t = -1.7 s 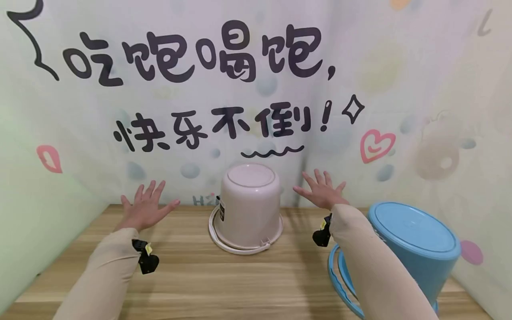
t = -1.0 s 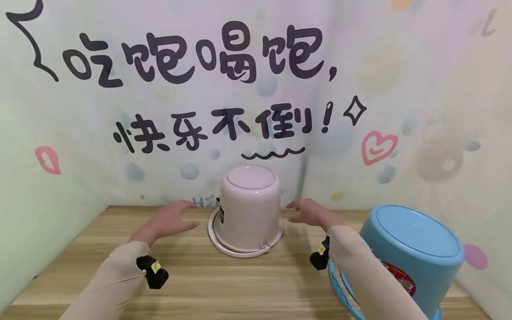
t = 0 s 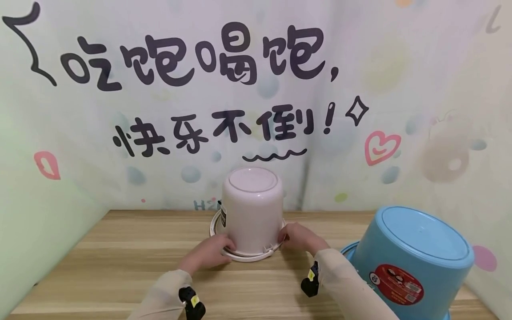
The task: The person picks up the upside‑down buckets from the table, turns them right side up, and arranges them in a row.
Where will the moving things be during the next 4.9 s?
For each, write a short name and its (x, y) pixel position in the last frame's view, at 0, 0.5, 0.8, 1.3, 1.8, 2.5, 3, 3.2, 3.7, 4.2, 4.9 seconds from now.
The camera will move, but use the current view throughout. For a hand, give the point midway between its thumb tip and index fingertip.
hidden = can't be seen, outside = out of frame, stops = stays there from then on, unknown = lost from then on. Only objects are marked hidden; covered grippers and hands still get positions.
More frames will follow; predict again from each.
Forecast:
pale pink plastic bucket: (251, 214) (252, 214) (253, 214) (255, 211) (257, 205) (257, 198) (256, 194) (254, 195) (255, 201) (255, 204) (248, 202)
left hand: (231, 256) (233, 254) (234, 254) (237, 251) (240, 247) (243, 241) (245, 236) (245, 232) (237, 219) (220, 201) (199, 188)
right hand: (281, 245) (280, 245) (280, 245) (282, 243) (288, 237) (295, 225) (300, 215) (301, 210) (296, 194) (295, 183) (294, 188)

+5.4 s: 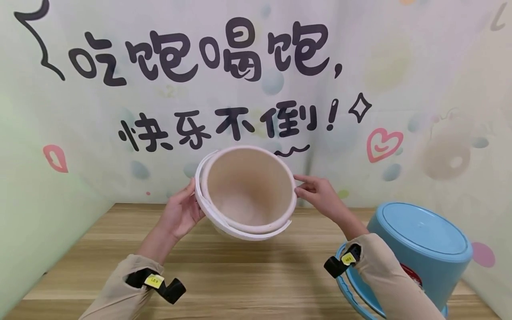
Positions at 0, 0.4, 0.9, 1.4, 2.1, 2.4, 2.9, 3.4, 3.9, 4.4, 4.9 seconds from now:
pale pink plastic bucket: (248, 195) (244, 202) (244, 211) stops
left hand: (201, 178) (198, 179) (199, 186) (199, 184) (196, 193) (197, 201) (201, 210) (202, 210) (201, 219) (225, 238) (276, 243)
right hand: (293, 183) (289, 181) (287, 184) (284, 183) (284, 183) (284, 183) (284, 183) (284, 183) (305, 182) (342, 187) (396, 190)

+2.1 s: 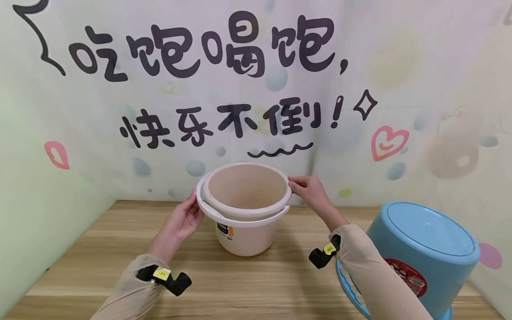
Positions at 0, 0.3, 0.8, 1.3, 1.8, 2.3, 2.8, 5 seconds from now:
left hand: (198, 191) (198, 199) (202, 208) (204, 208) (203, 217) (227, 237) (279, 242) (360, 299)
right hand: (287, 181) (287, 181) (287, 182) (287, 181) (308, 180) (347, 186) (402, 190) unknown

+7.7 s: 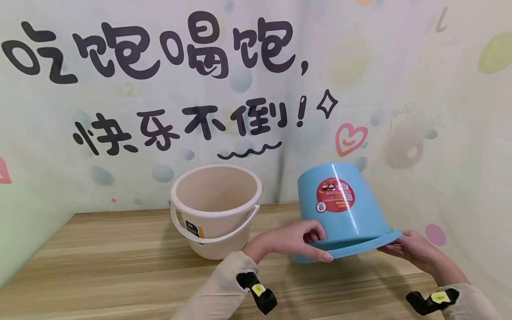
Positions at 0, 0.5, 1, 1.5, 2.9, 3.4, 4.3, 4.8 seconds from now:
blue plastic bucket: (342, 213) (336, 211) (335, 213) (333, 216) (324, 194) (319, 204) (315, 209) (315, 209)
left hand: (323, 248) (317, 234) (309, 224) (304, 210) (285, 182) (279, 182) (279, 185) (277, 188)
right hand: (382, 235) (380, 229) (381, 223) (384, 214) (367, 208) (365, 196) (353, 193) (354, 193)

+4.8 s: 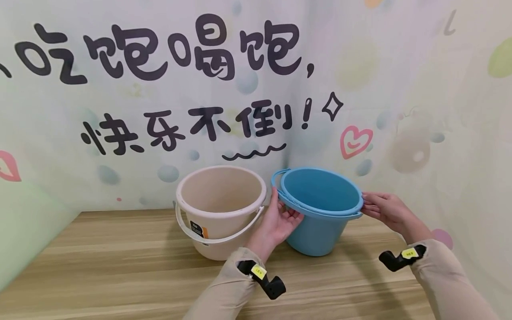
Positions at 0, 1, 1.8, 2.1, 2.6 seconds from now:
left hand: (282, 190) (276, 205) (280, 215) stops

